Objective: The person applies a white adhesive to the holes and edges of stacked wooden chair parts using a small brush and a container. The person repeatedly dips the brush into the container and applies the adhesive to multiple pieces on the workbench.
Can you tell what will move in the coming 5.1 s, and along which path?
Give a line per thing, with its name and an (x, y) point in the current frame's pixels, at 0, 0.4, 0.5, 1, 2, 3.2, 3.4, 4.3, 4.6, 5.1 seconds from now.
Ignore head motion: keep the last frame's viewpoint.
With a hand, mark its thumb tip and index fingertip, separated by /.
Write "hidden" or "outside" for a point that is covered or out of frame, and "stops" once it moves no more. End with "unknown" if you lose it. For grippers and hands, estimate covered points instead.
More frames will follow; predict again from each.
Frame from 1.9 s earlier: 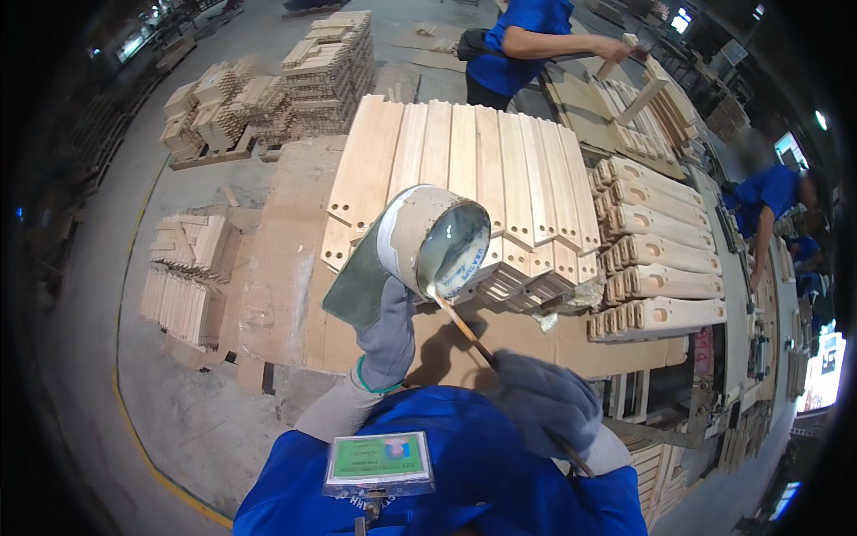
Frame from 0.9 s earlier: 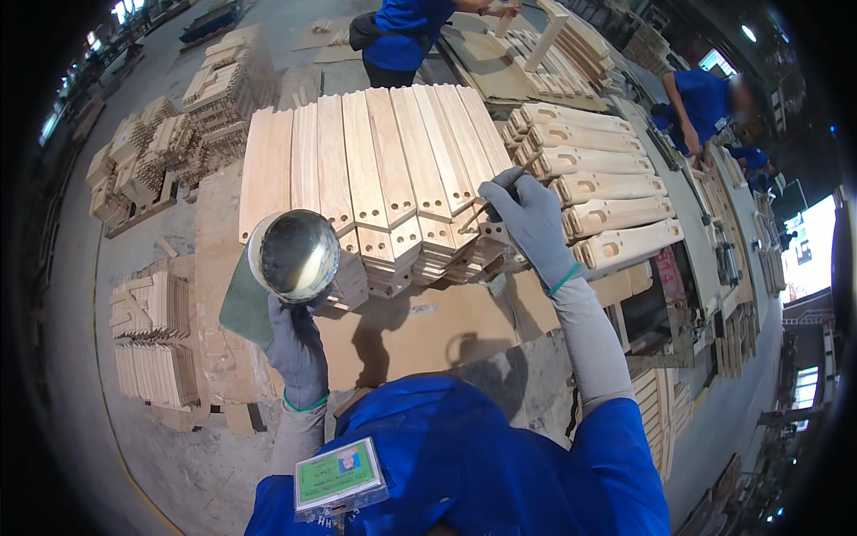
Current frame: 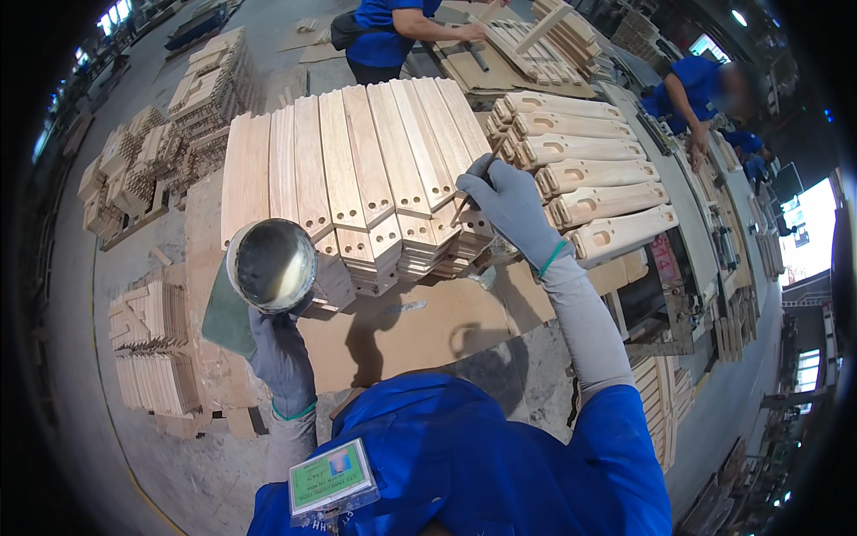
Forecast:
green glue container: (258, 279) (259, 281) (257, 285) (279, 274) (311, 259) (270, 265) (270, 266) (337, 251) (399, 241) (448, 242)
thin wooden glue brush: (478, 178) (469, 180) (467, 180) (487, 178) (437, 346) (512, 182) (512, 180) (528, 199) (548, 282) (591, 329)
left hand: (256, 316)/(257, 285) (257, 320)/(257, 288) (258, 324)/(257, 290) (270, 311)/(274, 285) (313, 308)/(298, 276) (271, 304)/(272, 270) (275, 307)/(271, 274) (339, 295)/(334, 264) (388, 281)/(390, 254) (434, 295)/(430, 256)
right hand: (465, 181)/(475, 186) (451, 187)/(465, 194) (452, 186)/(466, 193) (478, 177)/(480, 182) (448, 368)/(442, 366) (497, 182)/(510, 189) (498, 177)/(510, 187) (535, 181)/(531, 186) (534, 293)/(530, 279) (585, 336)/(587, 340)

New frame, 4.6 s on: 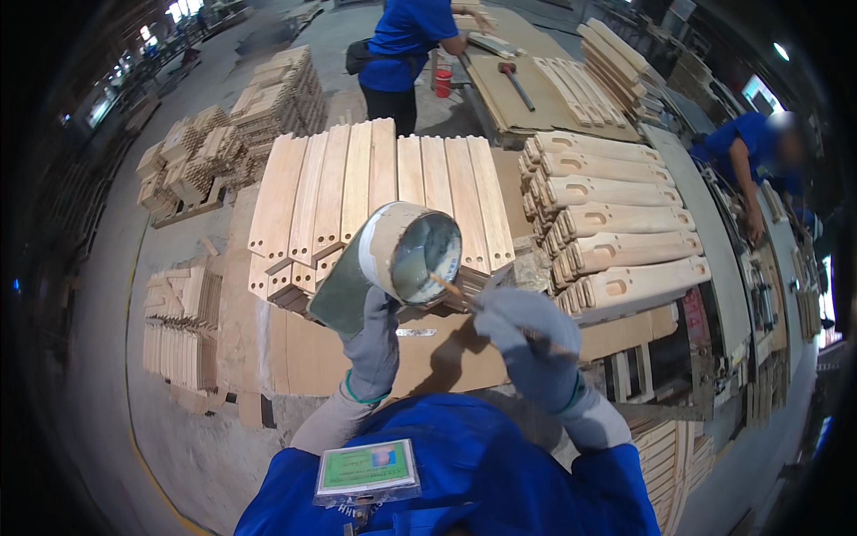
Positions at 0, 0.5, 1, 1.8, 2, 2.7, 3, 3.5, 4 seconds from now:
green glue container: (391, 264) (434, 270) (380, 269) (345, 280) (347, 276) (349, 277) (367, 274) (409, 284) (281, 328)
thin wooden glue brush: (506, 319) (550, 376) (584, 213) (540, 215) (542, 217) (527, 218) (555, 223) (552, 315) (543, 339)
left hand: (376, 298)/(381, 274) (413, 318)/(417, 281) (388, 311)/(379, 282) (336, 318)/(340, 290) (344, 317)/(343, 286) (339, 314)/(343, 286) (359, 305)/(364, 281) (384, 311)/(389, 298) (279, 366)/(286, 342)
right hand: (491, 328)/(486, 314) (541, 382)/(543, 386) (577, 203)/(573, 208) (527, 214)/(534, 220) (527, 219)/(537, 223) (513, 220)/(521, 225) (547, 221)/(544, 227) (543, 321)/(546, 314) (527, 352)/(519, 342)

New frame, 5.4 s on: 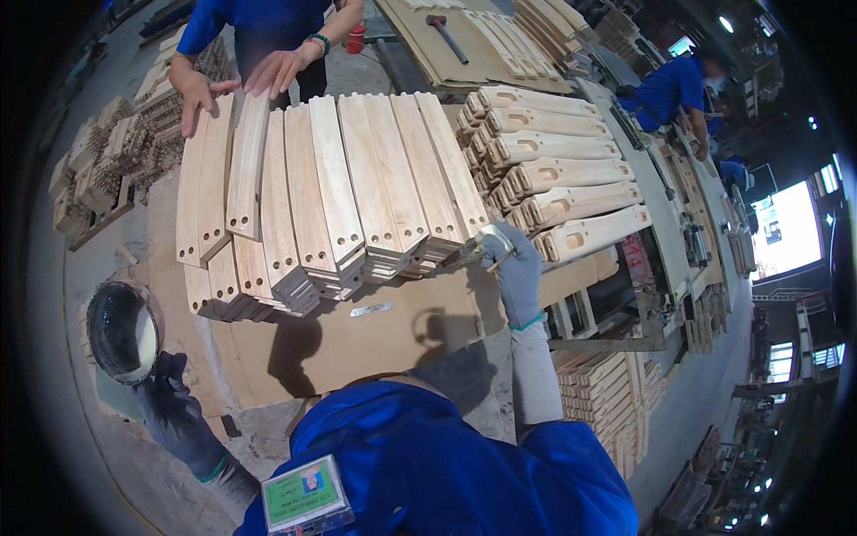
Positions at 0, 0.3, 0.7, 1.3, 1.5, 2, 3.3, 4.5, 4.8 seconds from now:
green glue container: (123, 342) (126, 340) (126, 341) (123, 345) (122, 344) (122, 356) (122, 358) (117, 369) (118, 372)
thin wooden glue brush: (525, 241) (522, 239) (521, 235) (489, 254) (474, 246) (467, 241) (439, 242) (371, 251) (368, 246)
small crumpled white rag: (486, 241) (485, 243) (489, 239) (463, 248) (437, 250) (424, 251) (402, 252) (329, 276) (325, 271)
left hand: (158, 386)/(143, 358) (155, 386)/(146, 355) (155, 387)/(145, 356) (149, 390)/(142, 360) (154, 391)/(140, 362) (169, 400)/(136, 378) (167, 397)/(136, 376) (152, 404)/(131, 386) (154, 406)/(133, 389)
right hand: (490, 239)/(494, 225) (489, 233)/(493, 222) (490, 232)/(496, 221) (461, 243)/(467, 229) (438, 247)/(439, 232) (424, 245)/(429, 232) (412, 250)/(407, 236) (345, 268)/(339, 255) (345, 262)/(341, 249)

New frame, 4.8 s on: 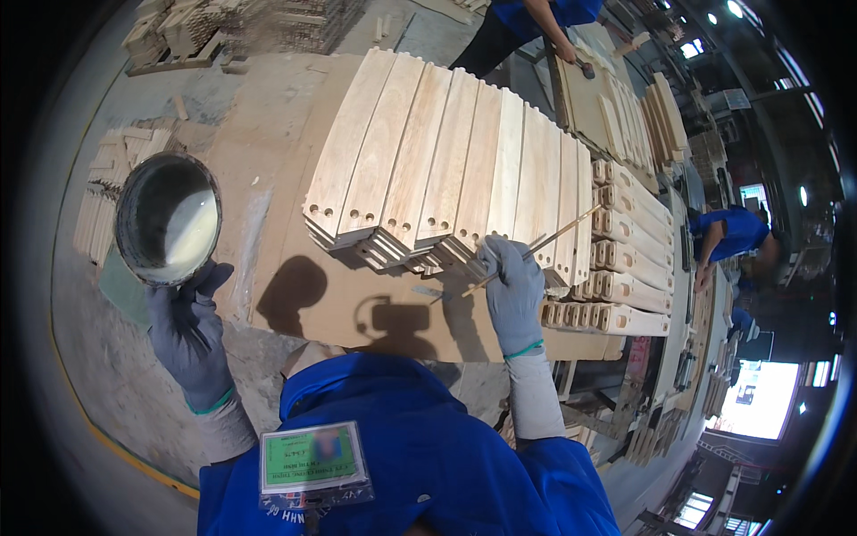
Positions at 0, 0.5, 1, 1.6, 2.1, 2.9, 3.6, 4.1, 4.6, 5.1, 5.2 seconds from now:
green glue container: (162, 232) (153, 239) (149, 242) (138, 249) (133, 240) (153, 187) (386, 271) (611, 382) (644, 312) (649, 281) (652, 282)
thin wooden glue brush: (520, 253) (487, 236) (464, 225) (425, 212) (407, 213) (455, 322) (567, 410) (615, 487) (666, 427) (695, 353) (695, 341)
small crumpled white rag: (485, 256) (459, 240) (429, 241) (397, 232) (381, 232) (414, 334) (435, 302) stops
left hand: (193, 297)/(172, 262) (186, 299)/(161, 265) (175, 297)/(157, 266) (161, 297)/(143, 271) (152, 290)/(141, 266) (166, 250)/(152, 211) (345, 321)/(378, 297) (593, 396)/(604, 384) (630, 318)/(636, 311) (645, 294)/(646, 280) (650, 297)/(648, 282)
right hand: (489, 253)/(492, 241) (455, 241)/(456, 224) (424, 240)/(420, 223) (386, 234)/(380, 214) (364, 231)/(361, 213) (406, 332)/(416, 315) (524, 411)/(536, 401) (610, 493)/(610, 481) (663, 428)/(667, 425) (690, 352)/(692, 350) (691, 340)/(693, 336)

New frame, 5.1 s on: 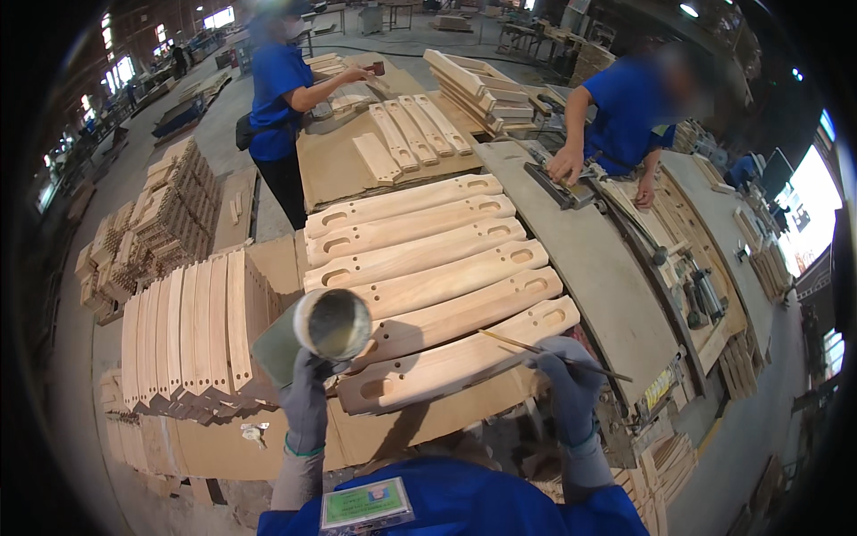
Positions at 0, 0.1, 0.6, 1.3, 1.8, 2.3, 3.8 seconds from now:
green glue container: (316, 334) (301, 337) (341, 331) (332, 272) (306, 247) (294, 236) (295, 224)
thin wooden glue brush: (556, 355) (548, 332) (562, 261) (460, 284) (432, 234) (366, 179) (353, 179)
left hand: (302, 357)/(310, 336) (292, 361)/(292, 342) (337, 359)/(332, 339) (334, 307)/(314, 288) (301, 280)/(291, 265) (291, 252)/(294, 246) (295, 233)/(301, 235)
right hand: (541, 362)/(542, 355) (530, 339)/(529, 331) (543, 271)/(549, 262) (436, 293)/(432, 281) (430, 248)/(435, 231) (374, 164)/(372, 174) (344, 187)/(354, 188)

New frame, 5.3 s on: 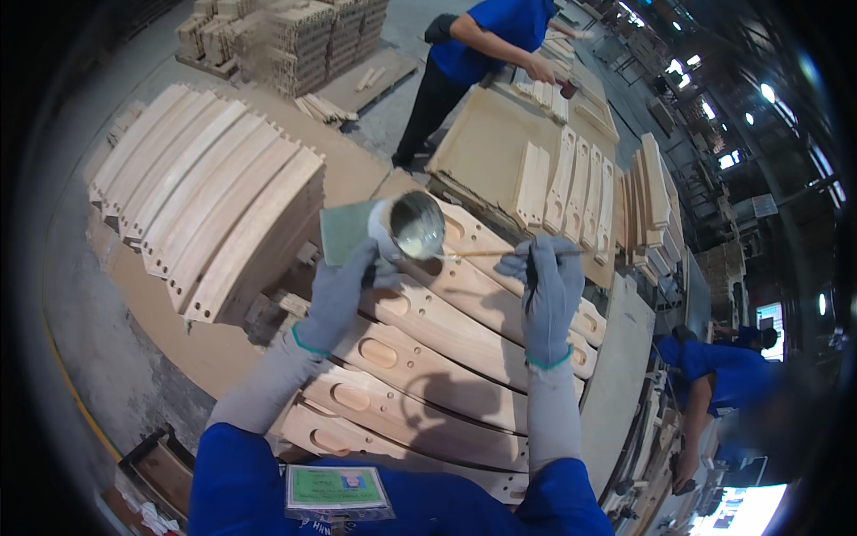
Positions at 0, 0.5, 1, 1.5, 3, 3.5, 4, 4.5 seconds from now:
green glue container: (386, 229) (382, 223) (383, 224) (383, 225) (348, 304) (344, 282) stops
thin wooden glue brush: (512, 253) (506, 251) (506, 242) (502, 250) (485, 364) (470, 296) (473, 276) (472, 290)
left hand: (369, 248)/(381, 244) (368, 242)/(376, 233) (367, 243)/(374, 232) (366, 242)/(373, 231) (328, 329)/(335, 306) (325, 304)/(334, 284) (327, 305)/(337, 294) (328, 306)/(333, 285)
right hand: (541, 241)/(535, 245) (491, 244)/(497, 251) (487, 239)/(492, 246) (482, 250)/(486, 255) (521, 369)/(511, 368) (449, 299)/(456, 301) (455, 275)/(462, 284) (455, 290)/(459, 300)

